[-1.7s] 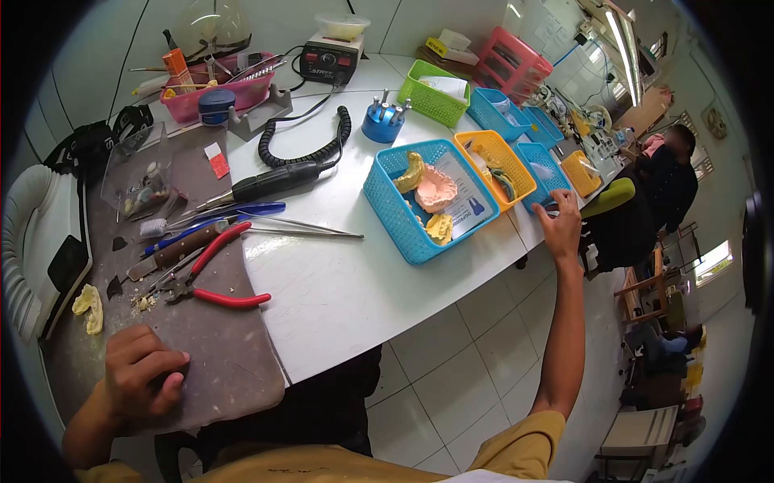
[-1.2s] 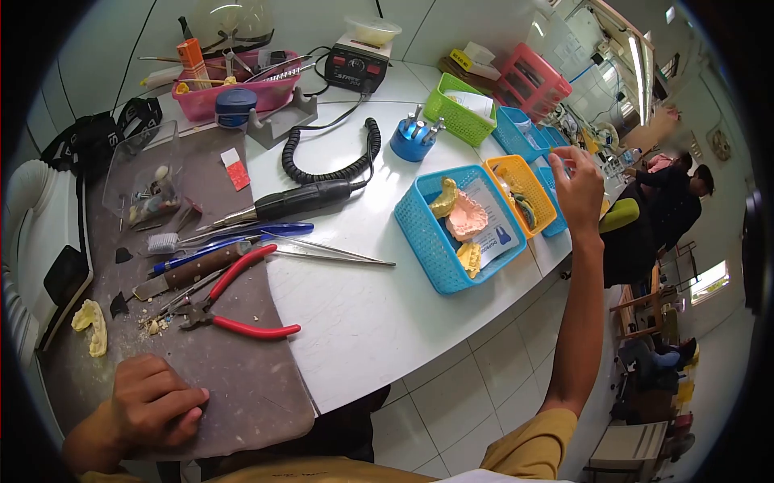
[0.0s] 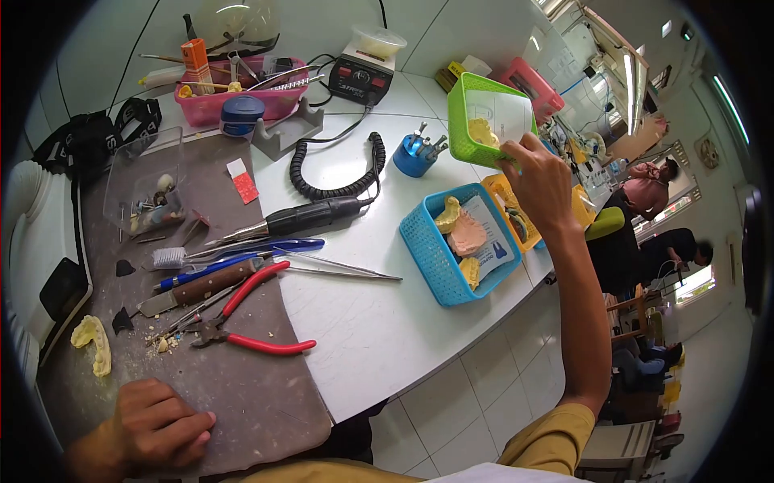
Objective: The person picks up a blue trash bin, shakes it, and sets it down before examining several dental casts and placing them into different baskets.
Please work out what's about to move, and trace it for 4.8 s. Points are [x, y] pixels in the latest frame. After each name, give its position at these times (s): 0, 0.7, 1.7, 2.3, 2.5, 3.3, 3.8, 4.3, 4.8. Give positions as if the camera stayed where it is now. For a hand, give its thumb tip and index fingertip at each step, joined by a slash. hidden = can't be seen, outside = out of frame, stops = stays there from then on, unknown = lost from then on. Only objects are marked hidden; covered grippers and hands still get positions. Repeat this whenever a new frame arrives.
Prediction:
green plastic basket: [490, 121] [476, 118] [463, 134] stops
left hand: [203, 426]/[207, 419] [206, 432]/[204, 423] [210, 432]/[204, 419] [226, 450]/[208, 426] [211, 462]/[195, 434] [194, 466]/[159, 424] [231, 459]/outside [424, 348]/[344, 394] [473, 325]/[402, 370]
right hand: [503, 158]/[506, 149] [491, 135]/[493, 116] [589, 233]/[588, 243] [551, 244]/[542, 237] [550, 245]/[540, 239] [549, 252]/[541, 246] [568, 240]/[563, 239] [571, 235]/[566, 232] [565, 247]/[568, 240]

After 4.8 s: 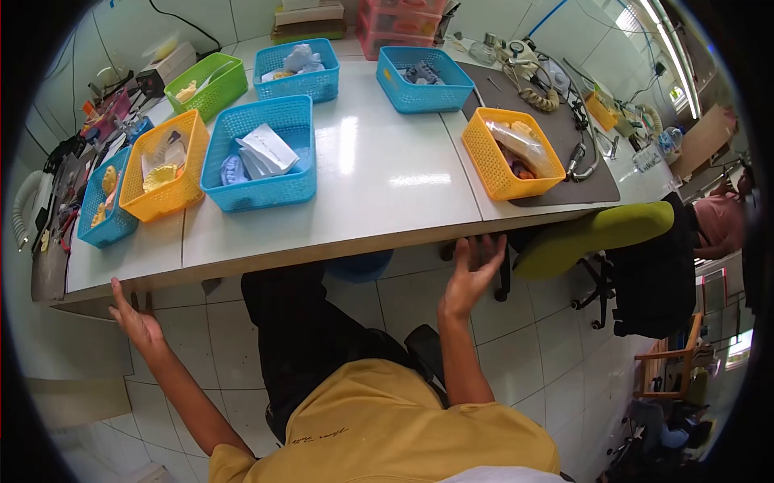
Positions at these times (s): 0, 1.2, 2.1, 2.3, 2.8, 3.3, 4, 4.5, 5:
yellow plastic basket: [512, 153] [423, 158] [389, 157] stops
yellow upper dental cast: hidden [443, 133] [401, 137] [418, 114] [442, 84] [415, 101] [365, 142] stops
clear plastic zip bag: [520, 145] [520, 145] [385, 166] [392, 166] [393, 164] [388, 158] [381, 172] [397, 170] [396, 169]
left hand: [114, 275]/[112, 296] [365, 241]/[351, 187] [393, 208]/[382, 160] [394, 207]/[384, 157] [400, 202]/[383, 154] [366, 176]/[346, 126] [354, 184]/[341, 136] [371, 191]/[355, 128] [359, 175]/[348, 131]
right hand: [463, 236]/[498, 229] [441, 199]/[465, 187] [420, 150]/[420, 127] [429, 134]/[433, 114] [456, 104]/[458, 86] [431, 118]/[432, 101] [392, 169]/[384, 144] [427, 129]/[415, 113] [422, 130]/[417, 122]

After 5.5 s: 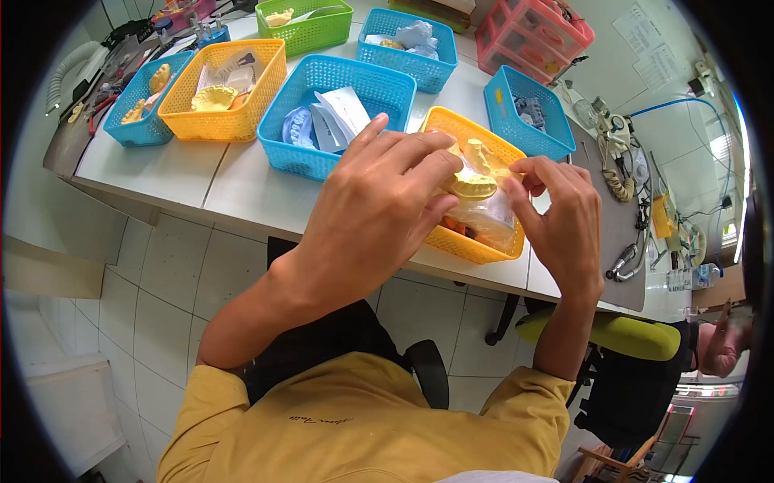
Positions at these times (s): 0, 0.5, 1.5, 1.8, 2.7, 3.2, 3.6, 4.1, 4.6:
yellow upper dental cast: [469, 182] [484, 173] hidden hidden hidden hidden hidden hidden hidden
yellow lower dental cast with a crown: [490, 163] [527, 133] [501, 153] [388, 204] [259, 304] [251, 300] [250, 293] stops
clear plastic zip bag: [481, 211] [464, 175] stops
left hand: [444, 194]/[452, 163] [461, 176]/[466, 153] [503, 176]/[496, 109] [402, 243]/[379, 136] [258, 323]/[263, 263] [259, 317]/[254, 262] [266, 318]/[243, 257] [269, 311]/[228, 256] [272, 316]/[229, 265]
right hand: [516, 178]/[524, 172] [556, 160]/[562, 141] [522, 152]/[530, 131] [510, 268]/[529, 240] [285, 326]/[287, 293] [281, 322]/[288, 286] [284, 314]/[286, 281] [284, 311]/[278, 287] [285, 309]/[275, 296]

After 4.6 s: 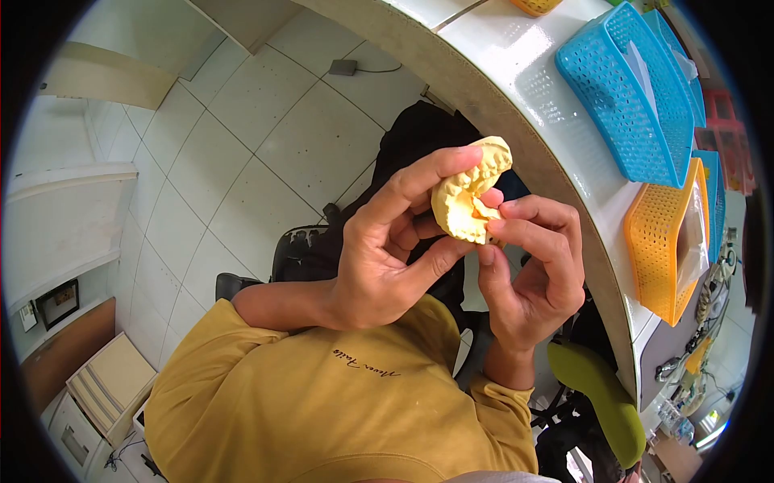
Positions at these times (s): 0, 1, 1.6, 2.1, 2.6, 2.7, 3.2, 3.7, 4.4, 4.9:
yellow lower dental cast with a crown: [469, 191] [450, 186] [448, 189] [459, 209] [465, 210] [463, 213] [461, 220] [462, 218] [435, 196] [435, 200]
right hand: [479, 236]/[497, 220] [452, 236]/[493, 205] [450, 241]/[490, 210] [506, 211]/[532, 160] [478, 223]/[512, 187] [474, 234]/[512, 197] [456, 255]/[510, 205] [465, 242]/[510, 202] [440, 245]/[475, 211] [437, 241]/[463, 215]

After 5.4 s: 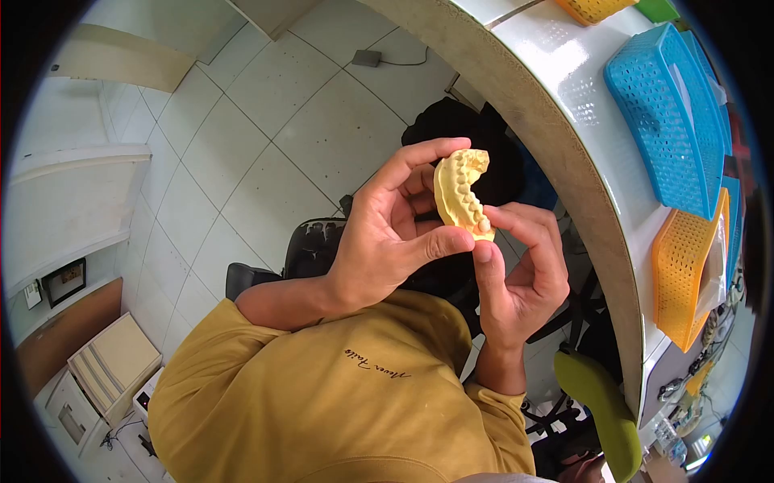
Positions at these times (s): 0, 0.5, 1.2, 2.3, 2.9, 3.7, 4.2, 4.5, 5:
yellow lower dental cast with a crown: [462, 194] [465, 188] [468, 194] [466, 204] [463, 214] [461, 222] [460, 217] [462, 217] [495, 193]
left hand: [476, 237]/[456, 134] [467, 233]/[453, 128] [468, 234]/[455, 131] [469, 235]/[453, 141] [468, 244]/[449, 156] [468, 254]/[448, 168] [467, 247]/[442, 164] [468, 246]/[446, 162] [499, 235]/[478, 142]
right hand: [470, 234]/[491, 209] [469, 234]/[490, 216] [473, 241]/[506, 217] [464, 252]/[505, 228] [467, 259]/[503, 227] [458, 271]/[494, 237] [509, 256]/[522, 242] [478, 263]/[508, 231] [495, 245]/[521, 221]

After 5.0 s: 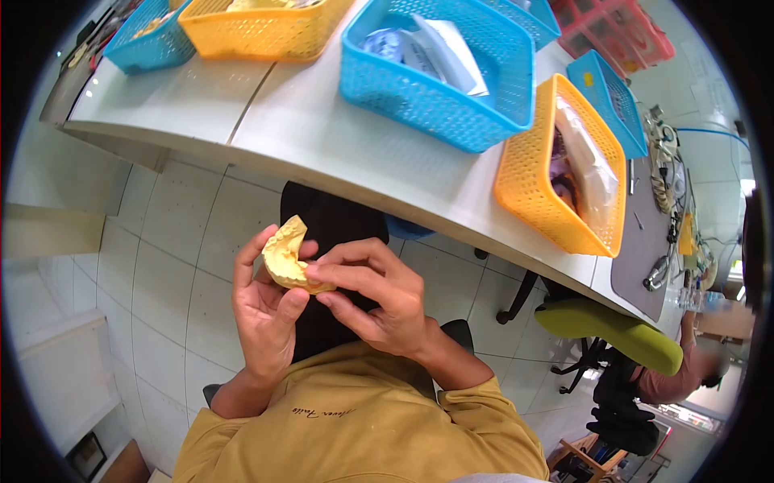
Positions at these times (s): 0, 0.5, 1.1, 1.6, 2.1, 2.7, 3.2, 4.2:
yellow upper dental cast: hidden hidden [591, 143] hidden hidden [589, 145] [623, 143] [392, 298]
yellow lower dental cast with a crown: [290, 256] [299, 255] [326, 261] [339, 248] [332, 246] [334, 253] [335, 247] [298, 279]
clear plastic zip bag: [588, 163] [588, 163] [588, 163] [578, 142] [606, 143] [589, 157] stops
left hand: [303, 288]/[269, 221] [319, 279]/[280, 219] [339, 277]/[312, 219] [353, 262]/[329, 212] [347, 258]/[324, 210] [347, 268]/[326, 213] [349, 273]/[326, 199] [291, 293]/[283, 233]
right hand: [322, 292]/[316, 266] [340, 303]/[345, 284] [621, 164]/[625, 149] [579, 188]/[605, 151] [628, 157]/[620, 155] [613, 172]/[612, 148] [641, 164]/[635, 153] [411, 286]/[382, 277]

